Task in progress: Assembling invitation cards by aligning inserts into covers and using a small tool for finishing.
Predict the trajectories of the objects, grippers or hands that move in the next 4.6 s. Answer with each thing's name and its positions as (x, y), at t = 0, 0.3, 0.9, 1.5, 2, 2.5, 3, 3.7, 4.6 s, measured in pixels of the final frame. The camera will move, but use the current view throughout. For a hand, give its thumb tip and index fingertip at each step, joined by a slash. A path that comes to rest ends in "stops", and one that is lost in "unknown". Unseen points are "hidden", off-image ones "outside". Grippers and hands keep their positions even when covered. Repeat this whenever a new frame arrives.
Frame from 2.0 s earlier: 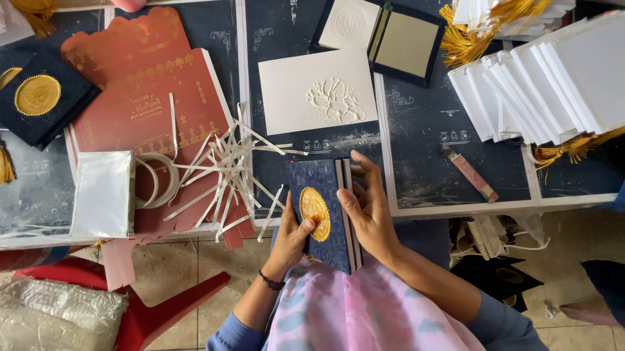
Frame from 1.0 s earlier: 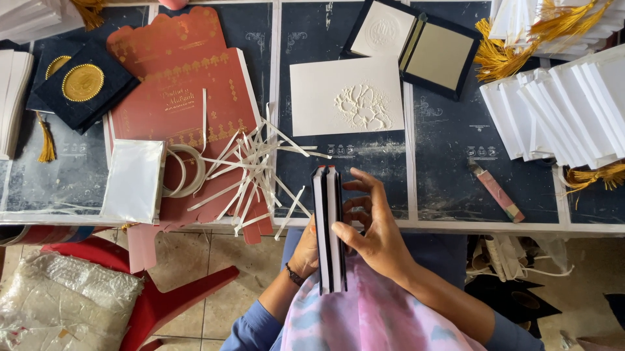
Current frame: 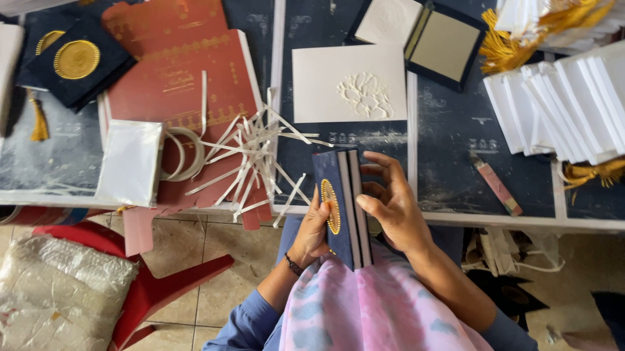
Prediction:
navy invitation booklets with gold medallion: (341, 207) (351, 204) (251, 129) (351, 195) (300, 170) (198, 98) (181, 64) (187, 69) (187, 69)
left hand: (329, 201)/(324, 177) (331, 198)/(322, 165) (236, 130)/(215, 99) (355, 190)/(333, 138) (298, 170)/(278, 130) (189, 96)/(163, 78) (171, 55)/(158, 56) (314, 167)/(308, 141) (99, 11)/(119, 13)
right hand: (359, 198)/(368, 155) (389, 188)/(385, 155) (457, 191)/(462, 171) (362, 141)/(372, 95) (502, 146)/(512, 127) (527, 199)/(531, 185) (516, 196)/(519, 185) (506, 188)/(511, 179) (500, 209)/(500, 199)

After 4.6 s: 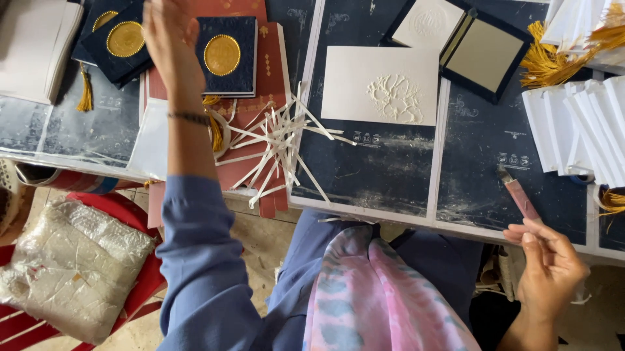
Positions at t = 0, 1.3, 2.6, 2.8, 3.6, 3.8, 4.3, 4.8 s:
left hand: outside/(173, 2) (356, 175)/(361, 166) outside outside outside outside outside outside
right hand: (526, 232)/(527, 222) (455, 191)/(456, 176) (511, 199)/(516, 189) (507, 199)/(513, 189) (502, 200)/(509, 190) (503, 199)/(509, 189) (507, 198)/(512, 189) (511, 197)/(512, 189)

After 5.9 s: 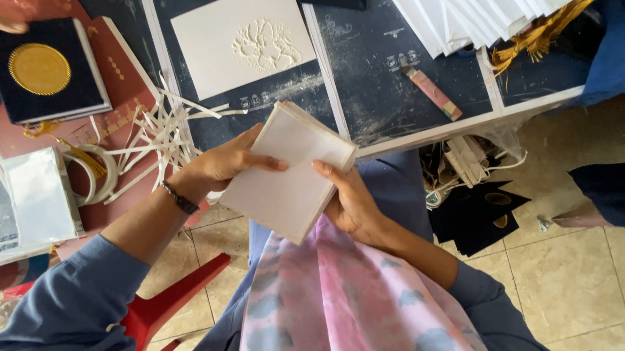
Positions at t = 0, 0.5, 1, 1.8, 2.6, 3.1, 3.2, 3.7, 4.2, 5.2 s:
stack of white inserts with gold tassels: (290, 172) (323, 117) (489, 123) (361, 171) (197, 140) (109, 154) (101, 162) (86, 184) (101, 189) (127, 185)
blue cloth: (605, 68) (605, 68) (605, 68) (605, 68) outside (541, 141) (379, 150) (356, 128) (353, 130) (429, 111)
thin white paper strip: hidden (221, 166) (221, 166) (221, 166) (221, 166) (221, 166) (221, 166) (288, 103) (297, 90) (347, 97)
left hand: (304, 171)/(295, 146) (290, 77)/(313, 100) (290, 179)/(308, 161) (321, 166)/(328, 132) (176, 167)/(171, 129) (95, 199)/(89, 159) (91, 208)/(87, 168) (98, 228)/(100, 186) (88, 212)/(89, 177) (114, 217)/(112, 178)
right hand: (309, 156)/(311, 146) (363, 107)/(353, 83) (490, 108)/(485, 108) (381, 149)/(387, 142) outside (581, 163)/outside (406, 176)/(433, 172) (310, 156)/(298, 127) (308, 159)/(299, 123) (449, 82)/(455, 71)

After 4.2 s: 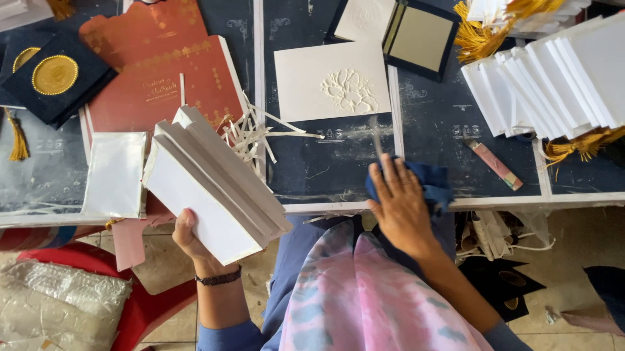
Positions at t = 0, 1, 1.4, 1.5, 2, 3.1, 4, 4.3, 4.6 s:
stack of white inserts with gold tassels: (215, 187) (221, 188) (219, 186) (220, 188) (217, 188) (234, 192) (240, 189) (239, 193) (254, 184)
blue cloth: (418, 185) (487, 184) (450, 167) (400, 158) (370, 139) (409, 155) (398, 157) (428, 155) (411, 170)
thin white paper strip: (376, 138) (418, 156) (418, 156) (412, 153) (384, 140) (445, 184) stops
left hand: (192, 204)/(198, 173) (199, 212)/(201, 176) (201, 210)/(203, 175) (200, 212)/(203, 176) (197, 209)/(201, 172) (214, 210)/(217, 176) (219, 209)/(223, 176) (220, 212)/(222, 178) (233, 203)/(237, 168)
right hand: (367, 200)/(369, 167) (509, 164)/(516, 156) (466, 155)/(472, 137) (401, 155)/(406, 132) (331, 169)/(337, 141) (364, 155)/(368, 139) (351, 158)/(355, 142) (384, 148)/(390, 132) (364, 169)/(367, 154)

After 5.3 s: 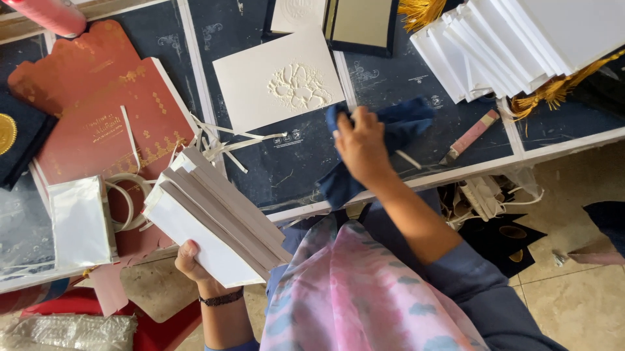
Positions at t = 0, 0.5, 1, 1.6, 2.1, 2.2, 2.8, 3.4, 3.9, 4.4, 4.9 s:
stack of white inserts with gold tassels: (215, 216) (226, 212) (268, 194) (319, 175) (328, 165) (329, 164) (329, 166) (327, 173) stops
blue cloth: (379, 137) (367, 160) (468, 143) (572, 127) (529, 127) stops
small pink cutter: (471, 137) (471, 137) (471, 137) (471, 137) (471, 137) (471, 137) (471, 137) (471, 137) (471, 137) (476, 126) (452, 155)
left hand: (197, 243)/(196, 207) (208, 235)/(210, 197) (256, 197)/(254, 170) (318, 163)/(329, 146) (333, 153)/(328, 141) (335, 154)/(329, 141) (286, 159)/(280, 138) (288, 201)/(273, 170) (303, 217)/(277, 173) (282, 198)/(276, 175) (294, 210)/(294, 198)
right hand: (336, 135)/(338, 119) (322, 185)/(322, 167) (517, 115)/(503, 113) outside (561, 103)/(583, 92) (556, 112)/(570, 102) (375, 171)/(376, 160) (383, 186)/(382, 171) (378, 183)/(377, 166) (460, 131)/(470, 127) (450, 161)/(446, 151)

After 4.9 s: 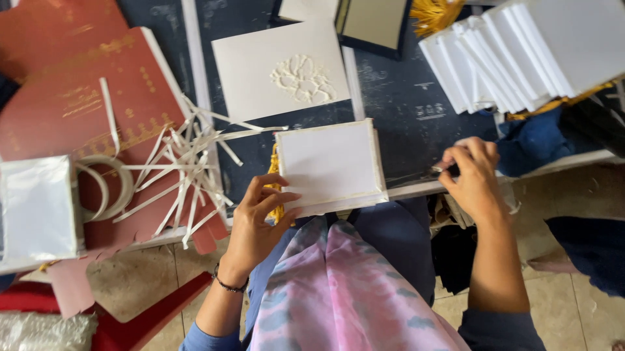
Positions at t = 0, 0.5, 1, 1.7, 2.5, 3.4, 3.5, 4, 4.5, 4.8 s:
small pink cutter: (451, 164) (479, 164) (352, 216) (310, 217) (384, 197) stops
left hand: (296, 208)/(296, 196) (300, 210)/(300, 202) (284, 212)/(281, 216) (284, 211)/(286, 212) (290, 209)/(290, 208) (294, 209)/(294, 207) (294, 209)/(294, 207) (330, 196)/(331, 196) (349, 187)/(370, 180) (348, 186)/(371, 179)
right hand: (448, 169)/(446, 159) (471, 159)/(476, 142) (359, 230)/(350, 197) (323, 231)/(306, 204) (387, 208)/(375, 183) (398, 211)/(380, 186) (398, 212)/(380, 186) (399, 208)/(379, 185) stops

